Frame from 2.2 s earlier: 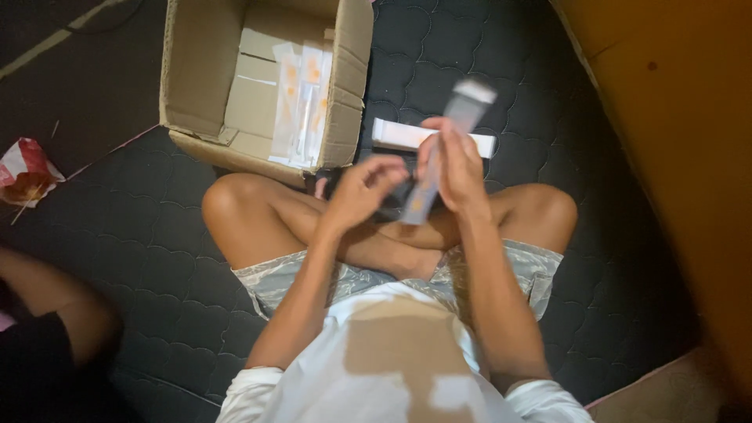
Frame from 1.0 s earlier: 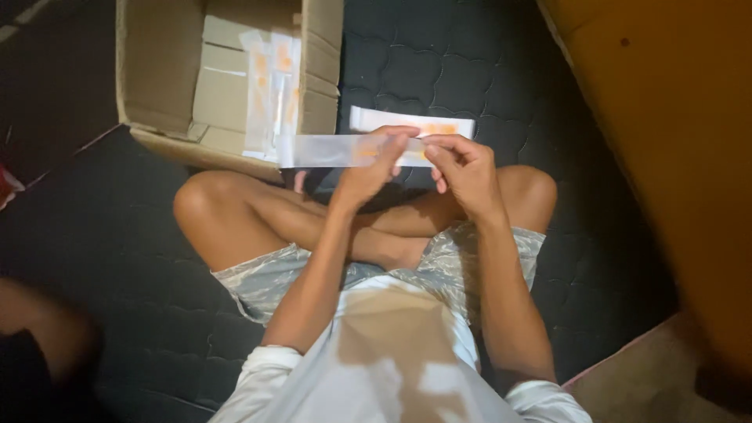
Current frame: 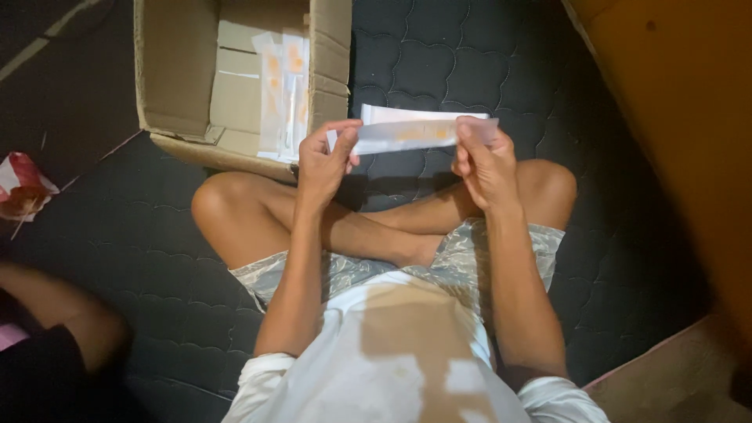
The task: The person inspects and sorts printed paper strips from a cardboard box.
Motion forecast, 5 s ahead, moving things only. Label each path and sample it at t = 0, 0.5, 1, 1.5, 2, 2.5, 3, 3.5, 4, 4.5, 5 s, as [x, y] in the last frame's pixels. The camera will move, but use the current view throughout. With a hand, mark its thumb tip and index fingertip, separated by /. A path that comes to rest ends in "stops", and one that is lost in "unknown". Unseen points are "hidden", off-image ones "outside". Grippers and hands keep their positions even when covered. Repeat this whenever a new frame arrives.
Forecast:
translucent strip with orange print: [411, 135] [416, 144] [430, 149] [440, 147] [435, 102] [433, 117] [435, 120] [424, 120] stops
left hand: [355, 129]/[360, 122] [357, 126]/[362, 107] [384, 153]/[387, 151] [395, 149]/[397, 147] [379, 99]/[385, 107] [374, 109]/[383, 93] [391, 133]/[378, 104] [287, 32]/[294, 17] [322, 125]/[311, 114] [308, 118]/[305, 120] [295, 82]/[303, 65]
right hand: [458, 127]/[458, 119] [478, 141]/[478, 129] [512, 126]/[511, 115] [420, 141]/[411, 134] [502, 111]/[494, 107] [485, 122]/[491, 109] [471, 124]/[493, 101] [399, 110]/[403, 87] [329, 147]/[350, 95] [329, 147]/[352, 98] [334, 128]/[353, 91]

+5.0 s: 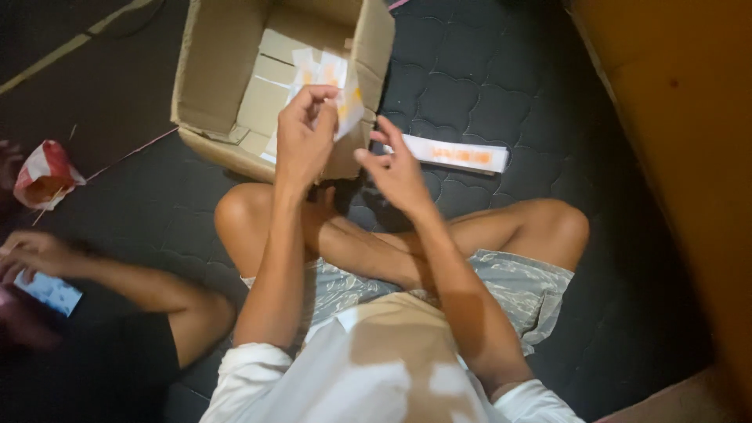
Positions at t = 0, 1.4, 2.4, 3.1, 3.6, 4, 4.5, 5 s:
translucent strip with orange print: [347, 108] [459, 172] [455, 179] [425, 167] [434, 156] [417, 168] [446, 161] [447, 153]
left hand: [331, 109]/[340, 94] [423, 189]/[426, 192] [411, 165]/[419, 172] [357, 127]/[381, 126] [357, 134]/[386, 130] [447, 160]/[455, 140] [386, 145]/[395, 137] [380, 136]/[389, 130]
right hand: [360, 153]/[381, 119] [519, 146]/[510, 144] [482, 136]/[436, 147] [464, 178]/[460, 179] [483, 163]/[485, 150] [458, 170]/[458, 158] [505, 162]/[503, 152] [504, 152]/[501, 144]

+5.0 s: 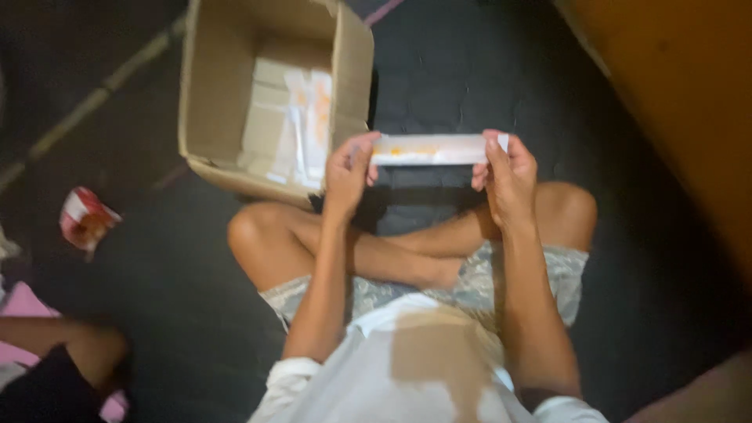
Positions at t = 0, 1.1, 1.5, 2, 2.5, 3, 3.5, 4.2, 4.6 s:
translucent strip with orange print: [435, 149] [432, 141] [432, 153] [433, 149] [426, 171] [448, 164] [457, 165] [435, 168] [426, 194]
left hand: [367, 143]/[377, 136] [367, 151]/[382, 149] [378, 162]/[379, 142] [439, 157]/[433, 117] [433, 165]/[432, 160] [394, 172]/[398, 169] [396, 170]/[403, 169] [364, 160]/[367, 143] [421, 155]/[426, 144]
right hand: [491, 141]/[488, 134] [489, 144]/[482, 144] [482, 146]/[504, 123] [454, 141]/[458, 132] [433, 155]/[432, 141] [507, 143]/[501, 137] [407, 164]/[392, 153] [480, 155]/[475, 148] [420, 175]/[419, 164]

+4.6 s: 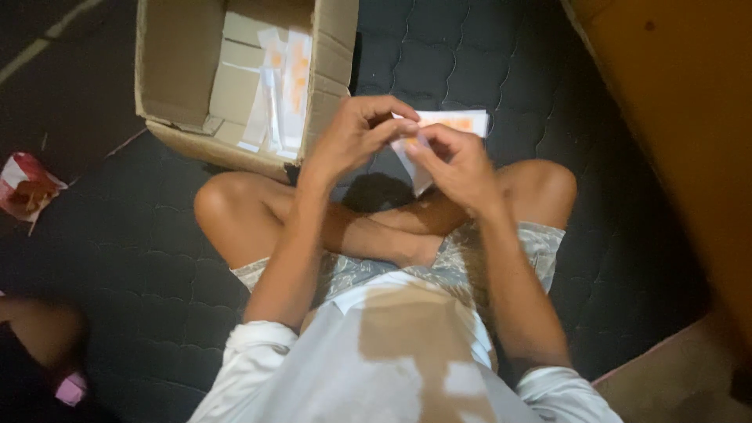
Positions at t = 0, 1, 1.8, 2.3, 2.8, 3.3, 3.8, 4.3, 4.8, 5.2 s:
translucent strip with orange print: [415, 162] [418, 142] [403, 155] [411, 117] [412, 120] [418, 122] stops
narrow clear plastic packet: [273, 108] [273, 108] [273, 108] [273, 108] [273, 108] [273, 108] [273, 108] [273, 108] [273, 108] [262, 91]
left hand: [412, 118]/[417, 107] [412, 147]/[412, 143] [363, 160]/[367, 158] [399, 155]/[401, 151] [399, 142]/[400, 118] [388, 125]/[396, 109] [390, 117]/[391, 118] [397, 143]/[403, 97] [303, 131]/[308, 104] [263, 93]/[263, 93]
right hand: [409, 142]/[409, 130] [447, 119]/[438, 117] [455, 135]/[449, 131] [420, 150]/[416, 144] [435, 114]/[433, 117] [440, 135]/[437, 108] [448, 143]/[445, 115] [438, 150]/[436, 102] [303, 128]/[331, 77] [328, 139]/[350, 87]

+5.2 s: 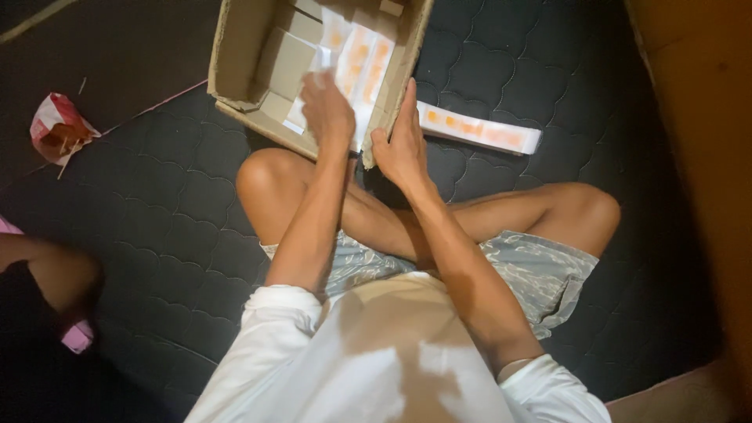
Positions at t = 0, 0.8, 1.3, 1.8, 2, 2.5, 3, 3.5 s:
translucent strip with orange print: [327, 47] [327, 47] [327, 47] [345, 64] [353, 66] [354, 68] [356, 69] [407, 85]
narrow clear plastic packet: [322, 73] [314, 59] [312, 71] stops
left hand: [321, 75]/[318, 74] [323, 63]/[285, 66] [366, 110]/[343, 92] [368, 75]/[354, 91] [368, 88]/[368, 102] [362, 87]/[349, 88] [351, 105]/[356, 109] [372, 91]/[380, 91]
right hand: [382, 132]/[414, 82] [379, 132]/[409, 80] [376, 132]/[410, 75] [377, 132]/[409, 74] [376, 130]/[408, 73] [380, 129]/[410, 76] [381, 127]/[411, 76] [444, 105]/[425, 90]

